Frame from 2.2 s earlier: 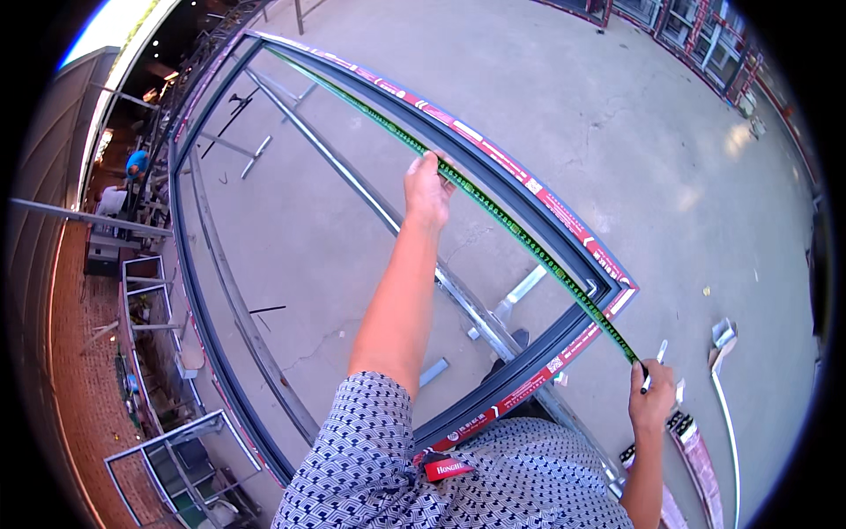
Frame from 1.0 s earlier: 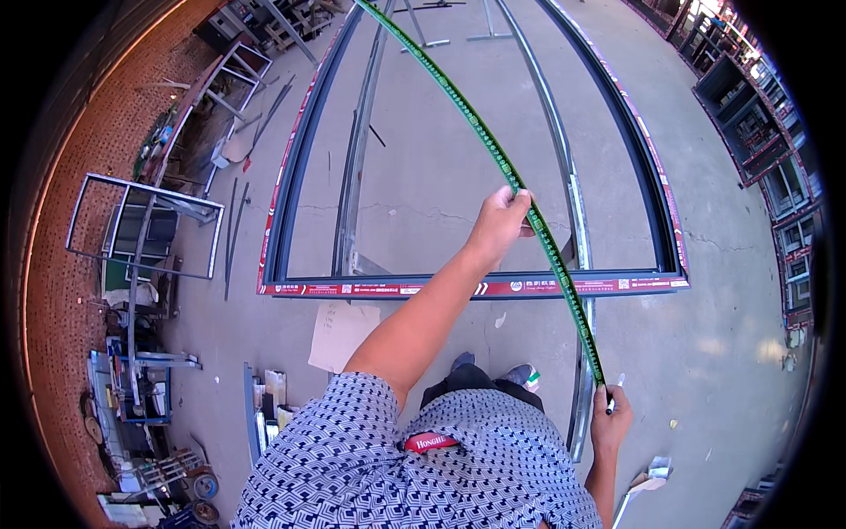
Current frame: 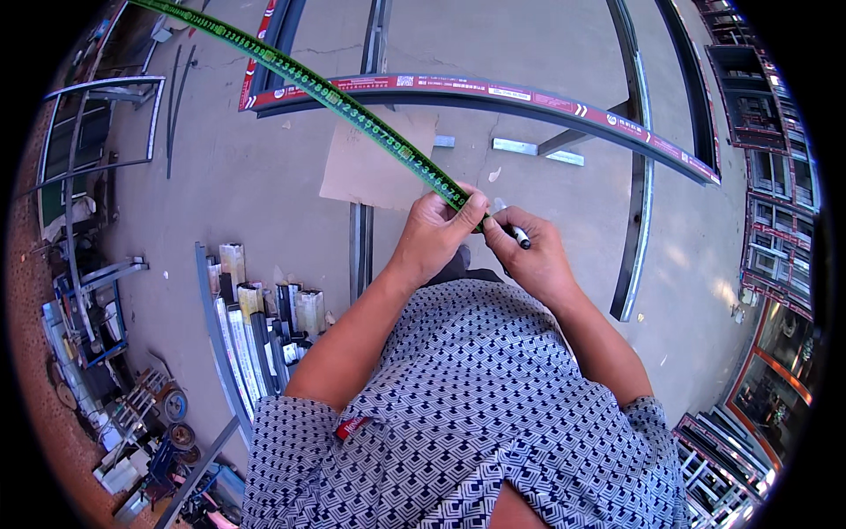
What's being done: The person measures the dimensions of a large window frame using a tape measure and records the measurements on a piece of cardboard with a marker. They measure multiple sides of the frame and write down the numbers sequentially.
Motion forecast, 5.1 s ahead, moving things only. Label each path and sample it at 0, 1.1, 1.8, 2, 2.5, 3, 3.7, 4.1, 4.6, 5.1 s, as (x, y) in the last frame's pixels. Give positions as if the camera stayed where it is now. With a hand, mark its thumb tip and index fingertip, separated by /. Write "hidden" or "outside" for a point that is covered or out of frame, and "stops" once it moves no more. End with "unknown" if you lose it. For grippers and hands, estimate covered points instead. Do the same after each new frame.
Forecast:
tape measure with green blade and black case: (478, 222) (306, 271) (276, 319) (279, 310) (255, 283) (253, 256) (255, 262) (261, 262) stops
white marker pen: (514, 230) (342, 257) (274, 236) (287, 218) (419, 182) (430, 192) (403, 197) (408, 197) stops
clear marker cap: (498, 206) (305, 233) (255, 253) (261, 247) (241, 230) (241, 210) (242, 217) (249, 217) stops
left hand: (479, 196)/(486, 206) (250, 243)/(271, 238) (246, 239)/(263, 247) (245, 235)/(262, 244) (229, 218)/(247, 226) (228, 199)/(245, 205) (233, 203)/(250, 211) (239, 203)/(257, 211) stops
right hand: (488, 226)/(489, 233) (332, 243)/(323, 238) (254, 237)/(258, 247) (272, 216)/(273, 227) (409, 171)/(410, 169) (416, 182)/(421, 178) (388, 185)/(396, 181) stops

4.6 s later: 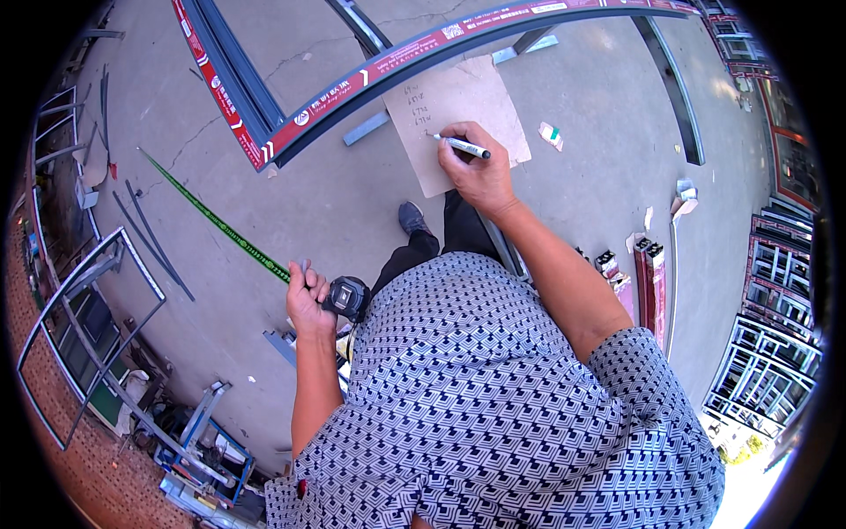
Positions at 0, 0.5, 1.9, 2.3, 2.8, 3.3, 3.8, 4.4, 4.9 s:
white marker pen: (461, 145) (465, 140) (474, 138) stops
right hand: (443, 143)/(446, 137) (444, 138)/(447, 131) (450, 134)/(455, 132) stops

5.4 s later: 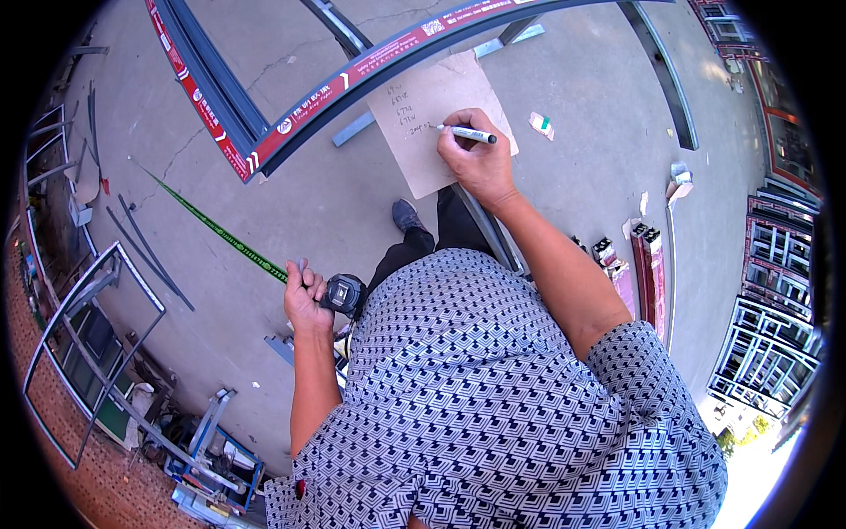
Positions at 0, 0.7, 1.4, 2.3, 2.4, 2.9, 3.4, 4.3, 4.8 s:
tape measure with green blade and black case: (345, 294) (346, 294) (355, 287) (369, 294) (367, 298) (363, 294) (363, 290) (362, 272) (375, 268)
white marker pen: (467, 132) (460, 136) (433, 163) (321, 227) (318, 232) (319, 230) (313, 236) (319, 210) (337, 216)
clear marker cap: (304, 264) (306, 266) (309, 259) (320, 261) (318, 260) (315, 259) (315, 260) (321, 232) (324, 230)
left hand: (286, 260)/(305, 256) (288, 260)/(307, 258) (292, 254)/(312, 253) (301, 257)/(322, 258) (300, 259)/(319, 260) (300, 260)/(318, 261) (300, 261)/(319, 261) (309, 234)/(324, 235) (313, 230)/(320, 234)
right hand: (444, 130)/(449, 127) (436, 134)/(441, 128) (406, 171)/(409, 163) (308, 246)/(317, 241) (307, 252)/(317, 248) (308, 254)/(320, 255) (422, 154)/(425, 153) (337, 274)/(360, 272) (350, 273)/(370, 264)

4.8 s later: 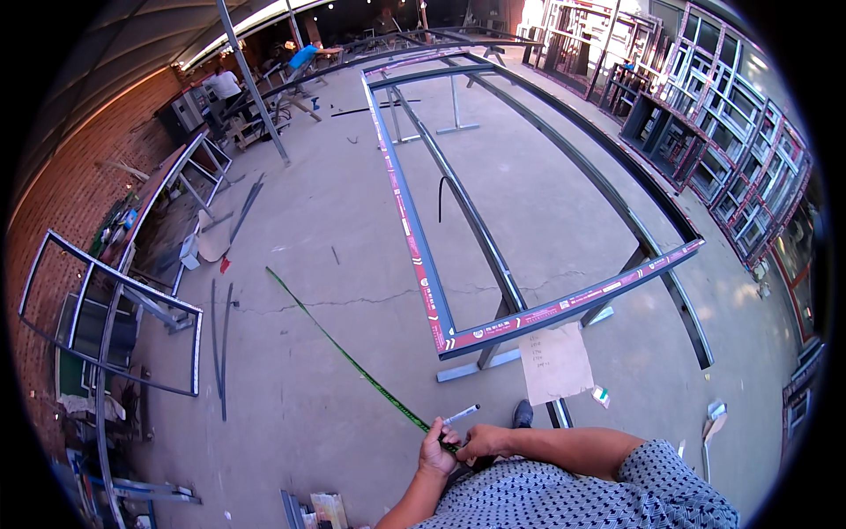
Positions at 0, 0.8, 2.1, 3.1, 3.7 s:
tape measure with green blade and black case: (473, 460) (477, 452) (598, 445) (612, 454) (640, 454)
white marker pen: (460, 415) (463, 435) (479, 460) (500, 485) (506, 492)
left hand: (438, 418)/(440, 424) (444, 416)/(450, 423) (449, 427)/(471, 429) (470, 449)/(496, 453) (477, 461)/(501, 462)
right hand: (455, 456)/(468, 459) (467, 462)/(482, 446) (603, 452)/(601, 443) (616, 456)/(613, 450) (643, 456)/(640, 450)

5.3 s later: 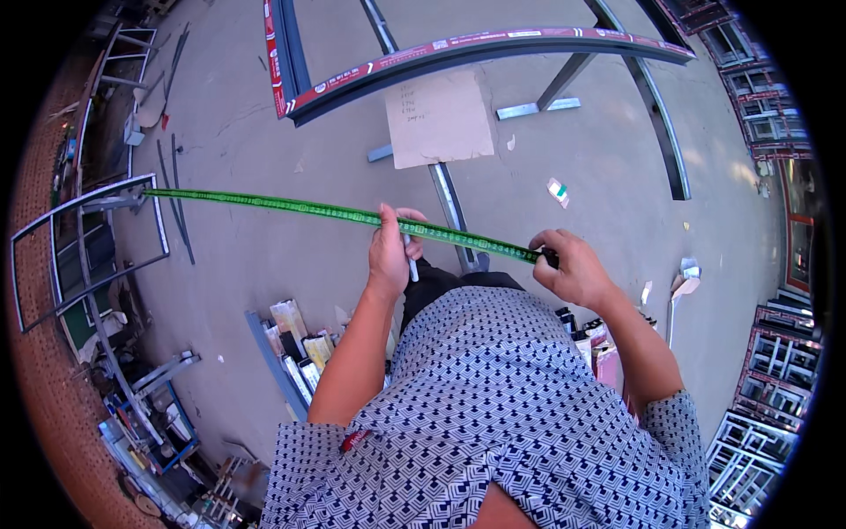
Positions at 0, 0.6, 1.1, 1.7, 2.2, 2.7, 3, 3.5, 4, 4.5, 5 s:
tape measure with green blade and black case: (545, 258) (531, 254) (591, 287) (605, 305) (673, 242) (708, 281) (731, 265) (732, 188) (721, 128) (691, 26) outside
white marker pen: (411, 262) hidden hidden (415, 217) (616, 136) hidden hidden hidden hidden hidden hidden
clear marker cap: (406, 239) (383, 201) (366, 172) (486, 126) (606, 99) (705, 153) (709, 163) (711, 112) (691, 32) outside outside
piece of cardboard with written numbers: (439, 120) (439, 120) (437, 118) (457, 134) (647, 104) (724, 165) (724, 163) (721, 110) (701, 34) outside outside
left hand: (381, 205)/(419, 220) (516, 227)/(503, 266) (395, 153)/(385, 163) (425, 157)/(419, 165) (626, 104)/(614, 110) (716, 164)/(709, 167) (718, 167)/(713, 173) (719, 114)/(713, 118) (700, 36)/(693, 38) outside outside
right hand: (544, 263)/(539, 250) (527, 257)/(527, 238) (593, 267)/(591, 259) (616, 284)/(611, 279) (678, 229)/(672, 224) (716, 272)/(712, 269) (735, 251)/(731, 250) (732, 176)/(728, 176) (719, 118)/(718, 120) (686, 19)/(686, 21) outside

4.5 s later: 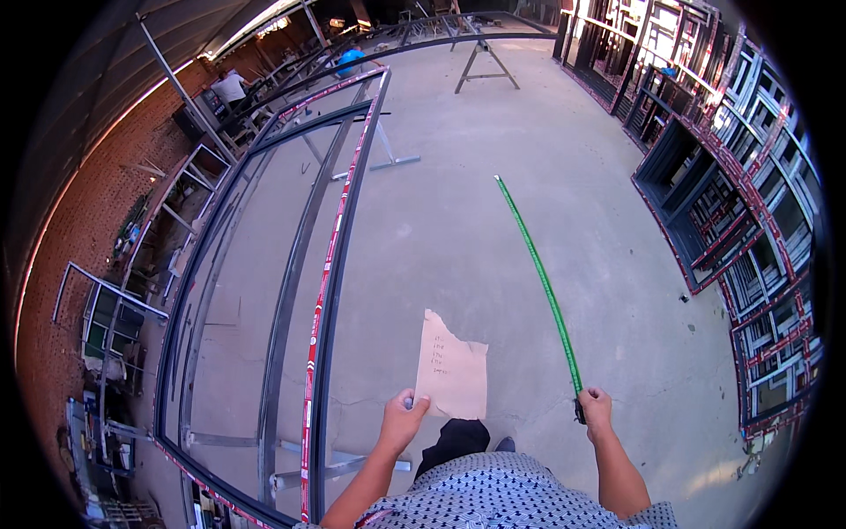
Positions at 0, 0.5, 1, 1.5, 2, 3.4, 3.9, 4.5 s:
tape measure with green blade and black case: (580, 410) (560, 315) (550, 229) (513, 135) (493, 122) (421, 61) (389, 64) (377, 68)
clear marker cap: (408, 402) (432, 256) (434, 160) (405, 127) (409, 82) (383, 70) hidden hidden
piece of cardboard with written numbers: (452, 370) (454, 224) (451, 132) (415, 101) (418, 65) (376, 60) (370, 72) (368, 74)
left hand: (429, 397)/(428, 405) (448, 248)/(445, 258) (443, 154)/(443, 162) (412, 122)/(413, 127) (416, 77)/(417, 81) (382, 68)/(385, 69) (380, 80)/(382, 81) (379, 79)/(382, 80)
right hand: (580, 394)/(579, 397) (557, 301)/(556, 303) (547, 219)/(546, 223) (510, 129)/(511, 132) (492, 119)/(491, 120) (416, 60)/(416, 63) (384, 64)/(384, 66) (371, 70)/(372, 72)

